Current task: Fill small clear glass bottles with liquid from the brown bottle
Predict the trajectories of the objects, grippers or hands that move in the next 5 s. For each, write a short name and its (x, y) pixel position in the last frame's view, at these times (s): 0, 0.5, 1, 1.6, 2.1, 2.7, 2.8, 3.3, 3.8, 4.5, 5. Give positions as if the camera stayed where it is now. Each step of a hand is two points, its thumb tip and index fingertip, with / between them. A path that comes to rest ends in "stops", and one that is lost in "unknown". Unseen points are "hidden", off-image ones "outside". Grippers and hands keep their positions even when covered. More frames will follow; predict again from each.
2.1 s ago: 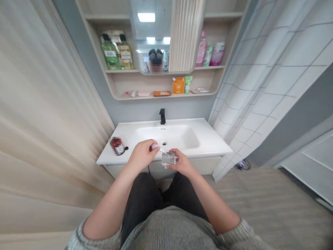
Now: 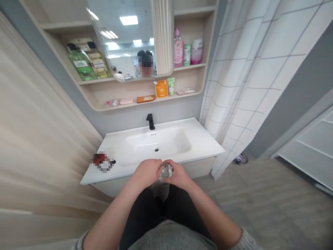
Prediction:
small clear glass bottle: (165, 172) (167, 171) (163, 174) (184, 149) (201, 136) (194, 129) stops
white spray cap with tube: (163, 167) (163, 167) (159, 170) (183, 145) (202, 133) (196, 126) stops
small clear glass bottle: hidden hidden hidden hidden hidden hidden hidden hidden hidden (116, 130) (156, 154)
white spray cap with tube: hidden hidden hidden hidden hidden hidden hidden hidden hidden (114, 129) (153, 151)
left hand: (161, 168)/(161, 169) (162, 170)/(164, 170) (158, 173)/(160, 171) (142, 158)/(142, 155) (144, 159)/(142, 156) (144, 160)/(142, 158) (144, 160)/(141, 158) (141, 158)/(141, 155) unknown
right hand: (162, 180)/(163, 164) (163, 181)/(164, 164) (159, 184)/(159, 168) (180, 152)/(187, 145) (197, 136)/(207, 134) (191, 131)/(201, 126) (191, 129)/(201, 124) (159, 156)/(159, 154) (160, 155)/(160, 154) (159, 155)/(159, 153) (156, 160)/(155, 149)

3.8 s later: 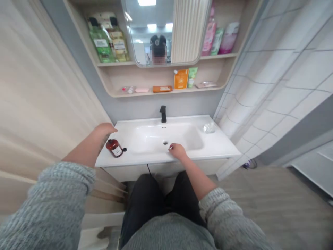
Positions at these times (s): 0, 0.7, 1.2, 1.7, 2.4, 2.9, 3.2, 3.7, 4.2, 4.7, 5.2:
small clear glass bottle: hidden (130, 118) (167, 147) (164, 149) (163, 147) (163, 149) stops
white spray cap with tube: hidden (128, 116) (164, 144) (163, 146) (161, 145) (162, 147) (162, 146) (162, 145) (161, 144) (160, 143) (158, 142)
right hand: (170, 149)/(170, 148) (169, 149)/(169, 147) (167, 153)/(166, 143) (160, 156)/(162, 148) stops

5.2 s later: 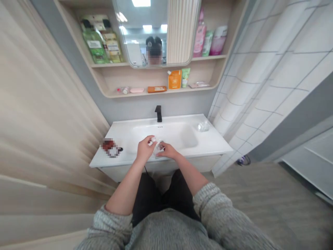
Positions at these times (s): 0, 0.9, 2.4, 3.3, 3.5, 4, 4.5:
small clear glass bottle: (159, 149) (160, 148) (161, 146) (163, 143) stops
white spray cap with tube: (153, 140) (98, 155) hidden (107, 151) stops
brown bottle with white label: (110, 148) (110, 148) (108, 143) (150, 139) (151, 139) stops
left hand: (156, 141)/(155, 137) (101, 158)/(96, 161) (116, 144)/(106, 142) (155, 144)/(149, 136) (156, 144)/(151, 135) (154, 145)/(152, 135) (152, 146)/(154, 137)
right hand: (156, 156)/(158, 148) (157, 155)/(159, 147) (157, 152)/(160, 145) (159, 148)/(164, 140) stops

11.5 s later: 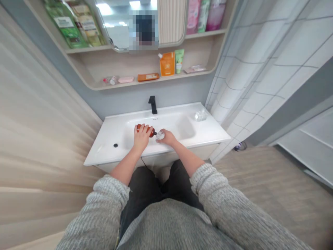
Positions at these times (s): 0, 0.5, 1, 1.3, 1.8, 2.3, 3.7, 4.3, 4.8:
brown bottle with white label: (146, 130) (146, 129) (147, 128) (148, 126) (151, 123) (153, 121) (153, 120) (146, 130) (108, 132)
left hand: (147, 134)/(153, 128) (148, 134)/(153, 127) (149, 132)/(155, 127) (150, 130)/(156, 126) (153, 128)/(159, 125) (154, 127)/(161, 124) (156, 127)/(163, 125) (147, 133)/(143, 124) (114, 133)/(104, 130)

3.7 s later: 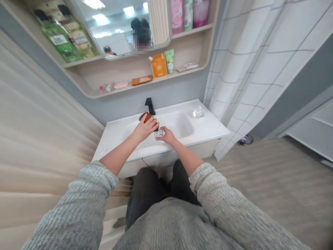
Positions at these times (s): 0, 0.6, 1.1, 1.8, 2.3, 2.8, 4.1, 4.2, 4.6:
small clear glass bottle: (159, 133) (160, 133) (160, 134) (161, 134) (160, 134) (158, 148) (158, 166) stops
white spray cap with tube: (103, 152) (103, 152) hidden hidden (100, 152) (120, 151) (148, 166) stops
brown bottle with white label: (149, 122) (143, 132) (108, 136) stops
left hand: (153, 129)/(160, 125) (146, 135)/(140, 127) (115, 137)/(105, 135) (107, 148)/(102, 146) (105, 150)/(103, 150) (124, 146)/(122, 145) (153, 165)/(151, 160) (154, 164)/(151, 160) (155, 163)/(155, 161)
right hand: (155, 139)/(159, 130) (156, 139)/(160, 131) (157, 139)/(161, 131) (157, 139)/(161, 131) (157, 139)/(161, 131) (153, 155)/(158, 143) (151, 178)/(156, 160) (151, 178)/(156, 160) (152, 175)/(156, 159)

